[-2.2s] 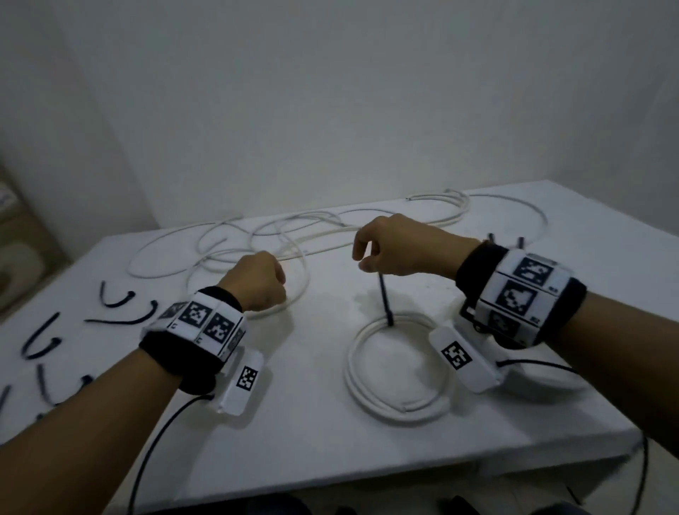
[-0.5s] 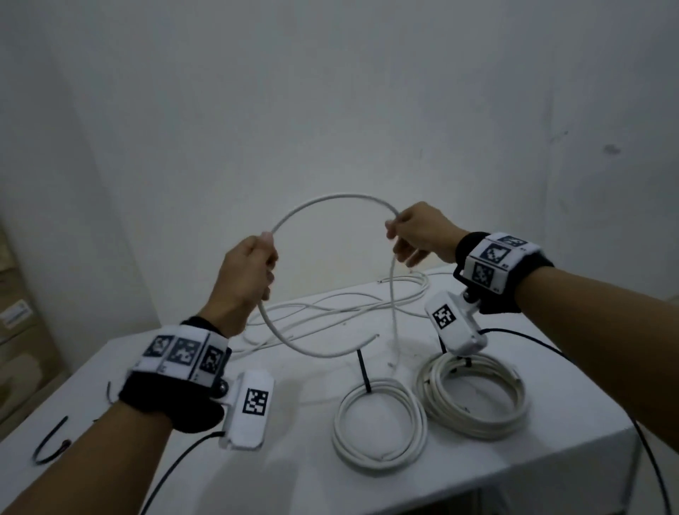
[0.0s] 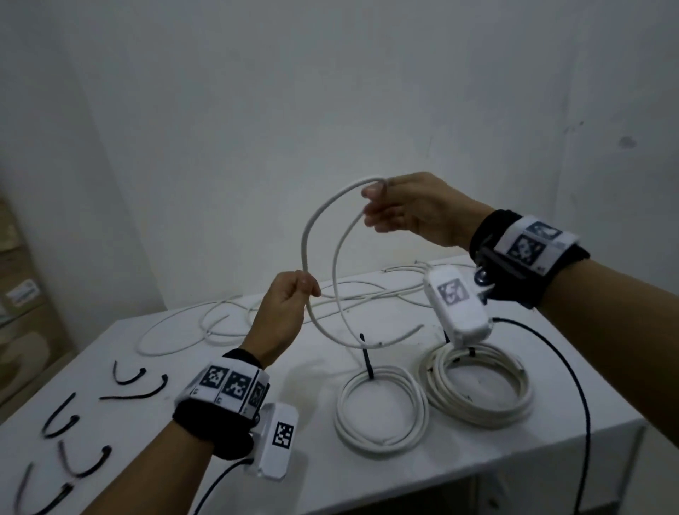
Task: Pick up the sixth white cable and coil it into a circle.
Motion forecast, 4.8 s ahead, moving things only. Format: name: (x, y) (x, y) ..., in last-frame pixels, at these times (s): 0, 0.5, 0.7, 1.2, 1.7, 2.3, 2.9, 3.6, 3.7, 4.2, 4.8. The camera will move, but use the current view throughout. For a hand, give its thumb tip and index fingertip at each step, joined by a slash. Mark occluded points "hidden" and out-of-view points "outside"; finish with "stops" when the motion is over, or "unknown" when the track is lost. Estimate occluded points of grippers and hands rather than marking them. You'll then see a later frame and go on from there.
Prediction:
white cable: (342, 260) (350, 303) (338, 303) (332, 271) (326, 326) (352, 318) (340, 310) (299, 300) (296, 300) (297, 295) (269, 296)
left hand: (302, 273)/(317, 293) (243, 276)/(254, 292) (219, 280)/(229, 292) (281, 285)/(295, 292) (303, 260)/(298, 288) (285, 302)/(297, 311) (300, 281)/(302, 296) (262, 243)/(276, 259) (259, 241)/(274, 261) (254, 242)/(264, 266) (218, 248)/(235, 269)
right hand: (369, 191)/(364, 196) (382, 245)/(403, 249) (399, 265)/(423, 263) (392, 248)/(404, 258) (308, 301)/(300, 233) (357, 261)/(373, 266) (355, 254)/(366, 260) (332, 267)/(322, 277) (329, 278)/(326, 285) (340, 262)/(346, 273) (304, 333)/(304, 333)

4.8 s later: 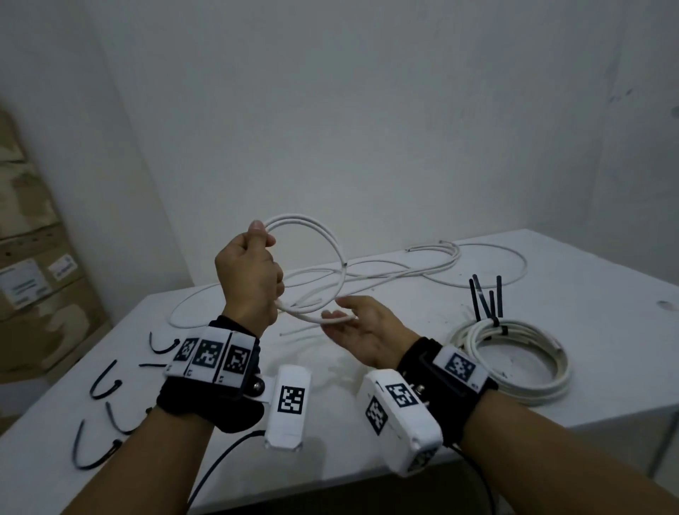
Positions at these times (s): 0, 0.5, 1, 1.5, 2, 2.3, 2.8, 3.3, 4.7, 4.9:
white cable: (306, 268) (319, 286) (336, 285) (344, 294) (353, 291) (348, 287) (336, 295) (307, 316) (92, 398) (122, 382)
black zip tie: (118, 426) (118, 426) (118, 426) (118, 426) (118, 426) (118, 426) (118, 426) (118, 426) (146, 426) (174, 408)
left hand: (254, 220)/(271, 241) (273, 232)/(286, 257) (310, 232)/(298, 232) (323, 266)/(325, 289) (333, 268)/(325, 282) (330, 269)/(317, 286) (286, 246)/(297, 267) (292, 268)/(286, 277) (73, 341)/(62, 356) (101, 327)/(89, 343)
right hand: (336, 307)/(338, 307) (362, 278)/(340, 256) (363, 242)/(348, 243) (367, 248)/(354, 245) (381, 243)/(366, 243) (381, 247)/(369, 247) (375, 276)/(361, 279) (344, 286)/(328, 288) (172, 415)/(179, 407) (197, 405)/(210, 408)

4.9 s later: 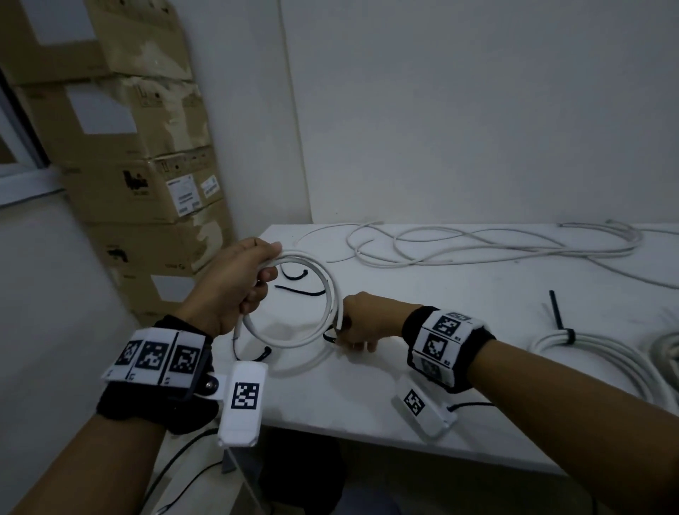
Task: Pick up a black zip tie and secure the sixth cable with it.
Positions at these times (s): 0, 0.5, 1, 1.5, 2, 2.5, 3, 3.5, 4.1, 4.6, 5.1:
white cable: (291, 299) (423, 291) (504, 308) (491, 330) (514, 317) (515, 298) (514, 307) (539, 332) (559, 343) (594, 363) (568, 353)
black zip tie: (330, 336) (500, 259) (546, 253) (532, 273) (575, 282) (583, 288) (576, 298) (576, 297) (596, 245) (589, 235) (539, 248)
left hand: (276, 244)/(269, 256) (399, 238)/(394, 250) (478, 243)/(477, 265) (499, 262)/(493, 256) (524, 260)/(520, 254) (531, 271)/(530, 260) (531, 280)/(535, 268) (550, 275)/(557, 271) (558, 273)/(557, 273) (577, 274)/(582, 297) (540, 275)/(544, 295)
right hand: (339, 337)/(348, 343) (504, 292)/(497, 297) (530, 276)/(523, 285) (527, 303)/(514, 304) (568, 262)/(566, 243) (579, 279)/(613, 263) (569, 295)/(604, 274) (564, 277)/(580, 283) (601, 204)/(613, 216) (563, 236)/(600, 254) (572, 257)/(571, 267)

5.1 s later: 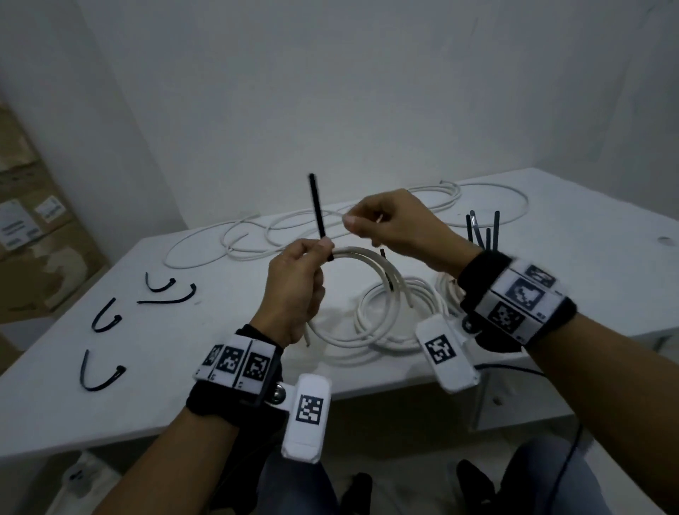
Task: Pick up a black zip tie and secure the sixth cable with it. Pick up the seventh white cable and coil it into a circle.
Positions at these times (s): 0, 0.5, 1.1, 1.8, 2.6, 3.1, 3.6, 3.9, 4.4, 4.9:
white cable: (355, 297) (352, 285) (368, 272) (368, 269) (389, 289) (398, 310) stops
black zip tie: (319, 218) (300, 209) (328, 207) (343, 197) (363, 233) (378, 258) stops
white cable: hidden hidden hidden hidden (331, 220) (331, 220) (331, 220) (331, 220) (327, 221) (366, 155)
left hand: (327, 240)/(332, 255) (314, 226)/(320, 241) (328, 273)/(342, 254) (344, 267)/(339, 255) (372, 322)/(374, 300) (380, 339)/(381, 319) (386, 302)/(370, 286) (333, 230)/(323, 236) (325, 239)/(321, 228) (326, 183)/(321, 206)
right hand: (342, 220)/(347, 228) (382, 257)/(392, 259) (408, 241)/(399, 244) (403, 251)/(403, 249) (416, 286)/(410, 267) (427, 303)/(430, 284) (413, 286)/(421, 261) (393, 218)/(391, 220) (381, 226)/(386, 221) (393, 121)/(406, 121)

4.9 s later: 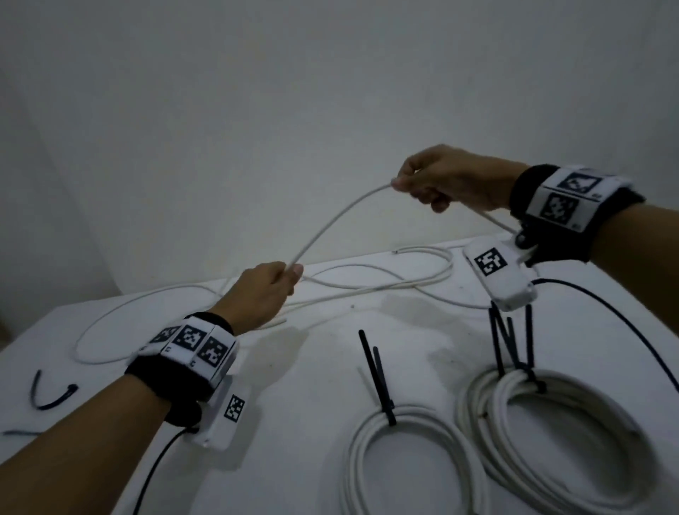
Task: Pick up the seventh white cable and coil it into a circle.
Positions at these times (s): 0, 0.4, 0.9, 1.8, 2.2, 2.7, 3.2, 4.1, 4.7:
white cable: (355, 228) (423, 214) (409, 255) (383, 305) (394, 312) (397, 278) (359, 337) (375, 386) (337, 323)
left hand: (301, 260)/(293, 289) (325, 200)/(336, 238) (389, 209)/(385, 226) (297, 262)/(219, 157) (330, 209)/(302, 232) (331, 226)/(328, 255) (326, 242)/(316, 237) (371, 306)/(324, 203) (303, 245)/(328, 269)
right hand: (391, 187)/(410, 188) (550, 86)/(566, 102) (477, 169)/(467, 200) (467, 218)/(549, 236) (483, 252)/(522, 305) (450, 256)/(451, 307) (411, 268)/(398, 291) (367, 303)/(355, 289) (429, 291)/(413, 306)

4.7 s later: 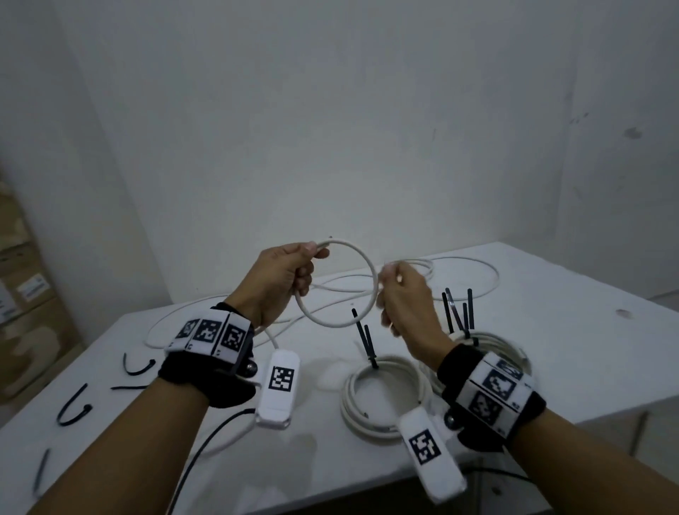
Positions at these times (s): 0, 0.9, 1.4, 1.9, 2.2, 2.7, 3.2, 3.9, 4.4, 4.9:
white cable: (333, 287) (230, 316) (297, 311) (333, 334) (336, 339) (314, 334) (316, 342) (324, 341) (327, 342) (306, 311)
left hand: (313, 244)/(327, 257) (218, 247)/(235, 258) (256, 273)/(266, 286) (345, 315)/(351, 332) (364, 329)/(372, 304) (311, 286)/(320, 289) (301, 291)/(297, 306) (314, 290)/(306, 287) (320, 288)/(312, 290) (276, 262)/(284, 279)
right hand: (384, 268)/(377, 278) (258, 380)/(262, 384) (339, 225)/(331, 242) (328, 224)/(317, 229) (311, 243)/(296, 245) (318, 280)/(318, 293) (333, 294)/(334, 306) (335, 292)/(325, 304) (317, 287)/(323, 298) (301, 263)/(303, 249)

